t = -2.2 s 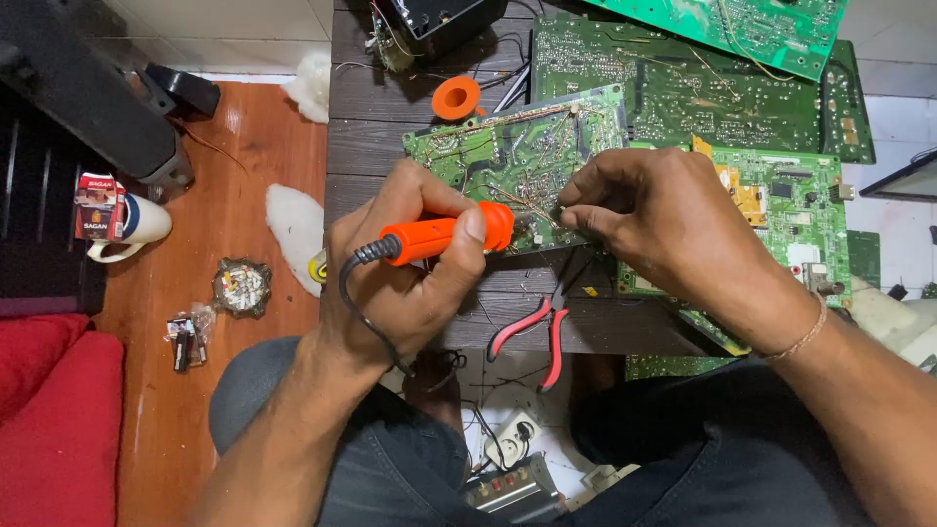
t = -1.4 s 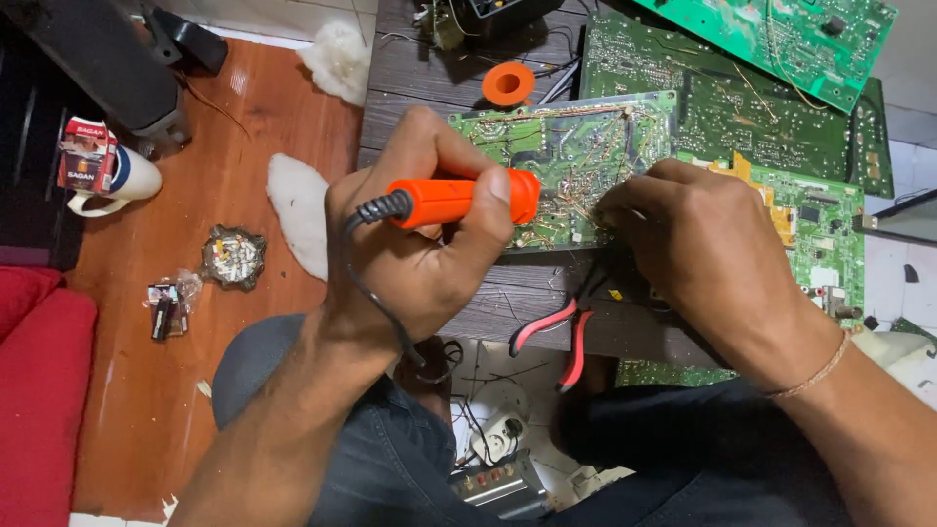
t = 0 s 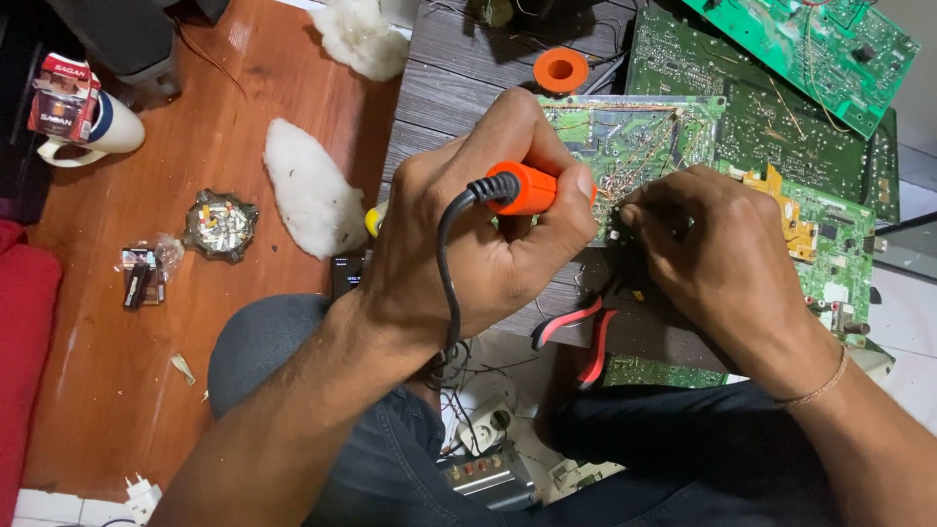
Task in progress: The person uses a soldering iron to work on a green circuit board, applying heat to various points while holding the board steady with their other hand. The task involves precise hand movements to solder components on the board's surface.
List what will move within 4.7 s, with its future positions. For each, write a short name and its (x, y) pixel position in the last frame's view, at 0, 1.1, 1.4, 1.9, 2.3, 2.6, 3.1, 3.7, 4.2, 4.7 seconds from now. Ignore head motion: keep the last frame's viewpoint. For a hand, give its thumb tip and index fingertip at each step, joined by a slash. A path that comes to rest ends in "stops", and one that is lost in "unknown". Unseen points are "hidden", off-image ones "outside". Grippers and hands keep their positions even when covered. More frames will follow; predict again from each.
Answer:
orange soldering iron: (539, 190) (538, 192) (537, 192) (534, 194) (529, 193) (529, 194) (524, 193) (520, 188) (515, 181) (510, 178)
left hand: (581, 178)/(545, 187) (584, 180)/(543, 190) (580, 180)/(544, 189) (581, 180)/(544, 189) (579, 182)/(549, 189) (579, 181)/(546, 190) (578, 176)/(542, 186) (566, 175)/(532, 181) (557, 163)/(534, 169) (553, 158)/(529, 163)
right hand: (628, 212)/(633, 212) (638, 215)/(631, 210) (637, 231)/(630, 222) (634, 231)/(630, 224) (632, 231)/(627, 227) (633, 224)/(626, 220) (632, 223)/(630, 217) (645, 225)/(636, 212) (643, 222)/(628, 218) (644, 236)/(613, 211)

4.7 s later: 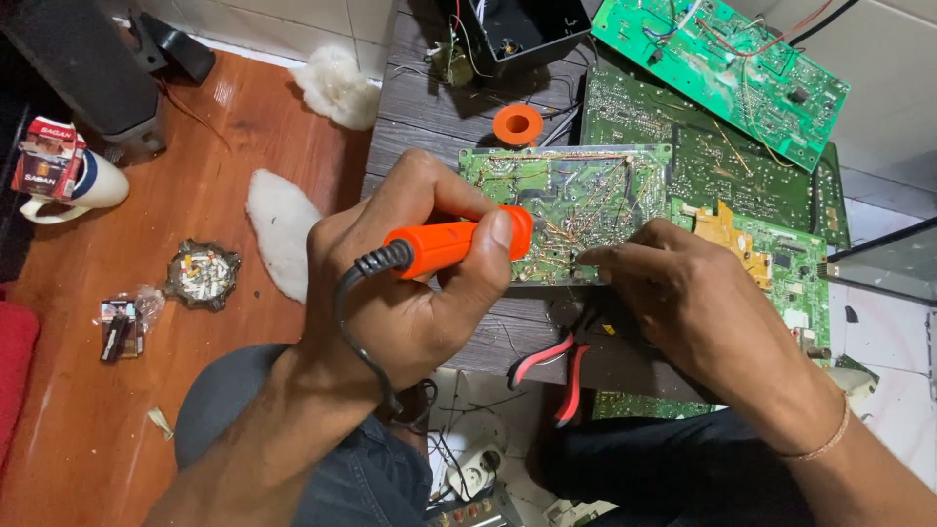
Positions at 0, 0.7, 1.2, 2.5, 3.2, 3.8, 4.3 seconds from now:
orange soldering iron: (463, 243) (471, 248) (476, 250) (473, 256) (492, 264) (501, 257) (480, 241)
left hand: (499, 226)/(482, 227) (513, 235)/(487, 242) (519, 234)/(486, 246) (515, 237)/(484, 252) (536, 254)/(506, 259) (538, 252)/(514, 256) (512, 228)/(492, 234)
right hand: (609, 279)/(579, 256) (603, 276)/(585, 261) (581, 266)/(581, 257) (585, 257)/(582, 248) (581, 258)/(595, 256) (579, 256)/(596, 255) (592, 251)/(594, 251)

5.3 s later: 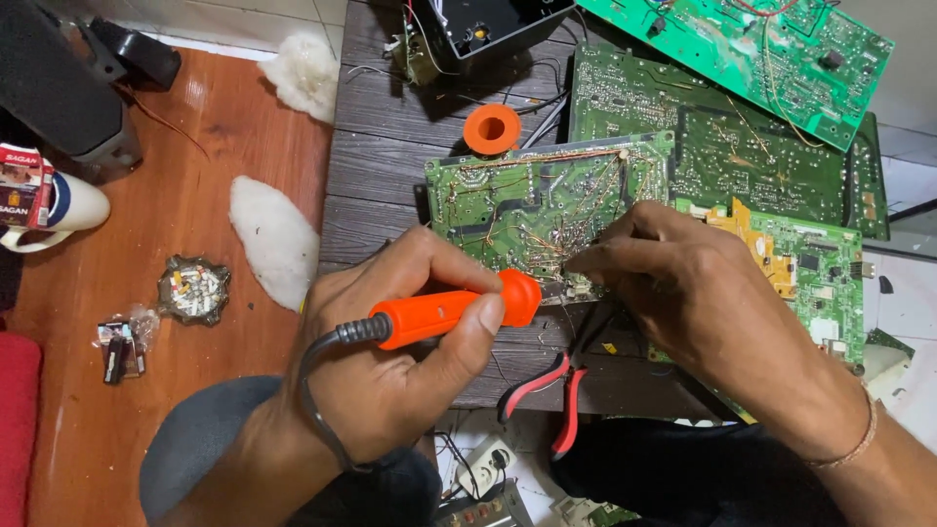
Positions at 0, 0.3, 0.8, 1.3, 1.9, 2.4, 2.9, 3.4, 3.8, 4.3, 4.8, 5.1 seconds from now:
orange soldering iron: (460, 312) (461, 312) (466, 317) (466, 319) (471, 321) (469, 322) (469, 325) (476, 338) (476, 339) (479, 327) (472, 331) (473, 334)
left hand: (488, 306)/(484, 300) (491, 314)/(489, 298) (494, 319)/(492, 303) (495, 322)/(492, 305) (499, 319)/(500, 308) (495, 317)/(497, 305) (499, 313)/(489, 315) (511, 336)/(513, 319) (514, 329)/(507, 321) (509, 321)/(505, 325) (504, 319)/(498, 320) (502, 315)/(500, 325)
right hand: (599, 276)/(569, 264) (602, 280)/(568, 266) (574, 273)/(577, 263) stops

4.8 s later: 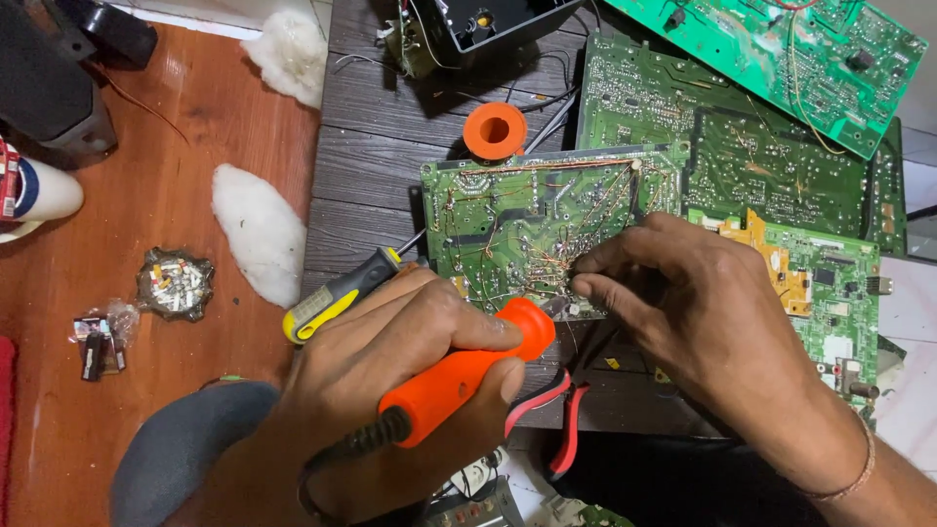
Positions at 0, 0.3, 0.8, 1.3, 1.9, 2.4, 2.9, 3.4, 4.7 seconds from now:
orange soldering iron: (471, 370) (472, 374) (484, 396) (479, 368) (476, 359) (475, 361) (478, 358) (472, 361) (478, 377)
left hand: (507, 359)/(500, 358) (505, 354)/(502, 364) (518, 388)/(517, 382) (500, 354)/(488, 346) (510, 364)/(496, 343) (514, 367)/(511, 360) (516, 359)/(507, 345) (510, 363)/(498, 346) (510, 413)/(513, 367)

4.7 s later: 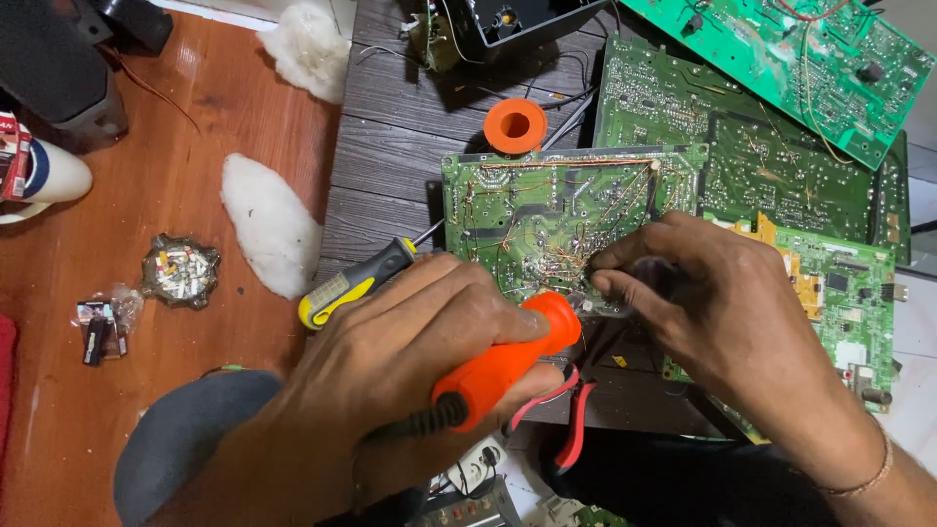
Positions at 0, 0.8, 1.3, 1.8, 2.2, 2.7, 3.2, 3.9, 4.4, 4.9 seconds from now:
orange soldering iron: (507, 360) (431, 326) (451, 341) (485, 351) (488, 347) (465, 346) (476, 354) (490, 350) stops
left hand: (540, 394)/(539, 352) (474, 326)/(463, 299) (494, 349)/(474, 329) (509, 370)/(510, 338) (514, 365)/(508, 336) (494, 357)/(493, 336) (504, 371)/(506, 342) (520, 362)/(519, 341) (521, 362)/(530, 339) (520, 364)/(523, 342)

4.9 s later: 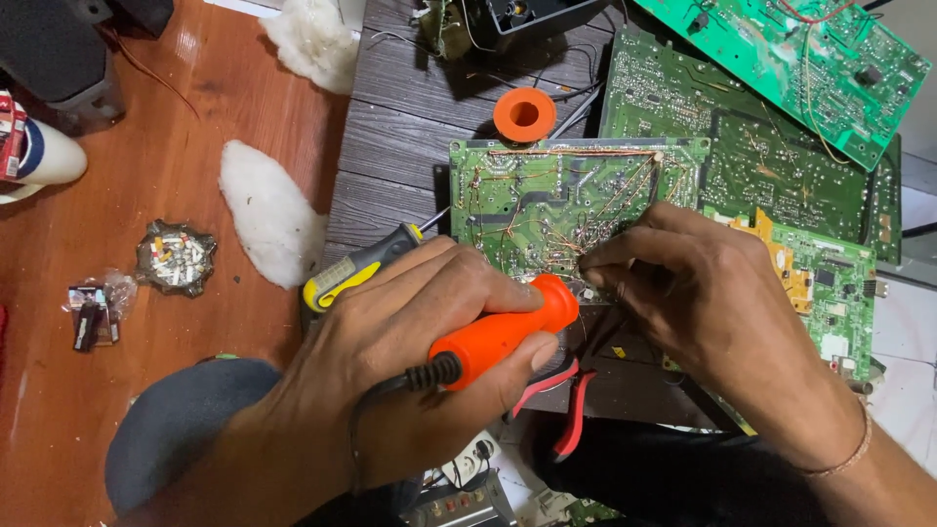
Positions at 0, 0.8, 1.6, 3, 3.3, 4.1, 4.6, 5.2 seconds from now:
orange soldering iron: (507, 331) (516, 353) (473, 342) (257, 208) (211, 282) outside (537, 366) (421, 313)
left hand: (530, 342)/(532, 321) (552, 367)/(499, 357) (506, 345)/(503, 333) (67, 195)/(257, 143) outside/(202, 225) unknown
right hand: (598, 275)/(588, 262) (594, 275)/(588, 265) (599, 280)/(590, 265) (806, 279)/(814, 299) (834, 308)/(831, 309) (709, 308)/(722, 311) (769, 304)/(761, 261) (658, 284)/(664, 268)

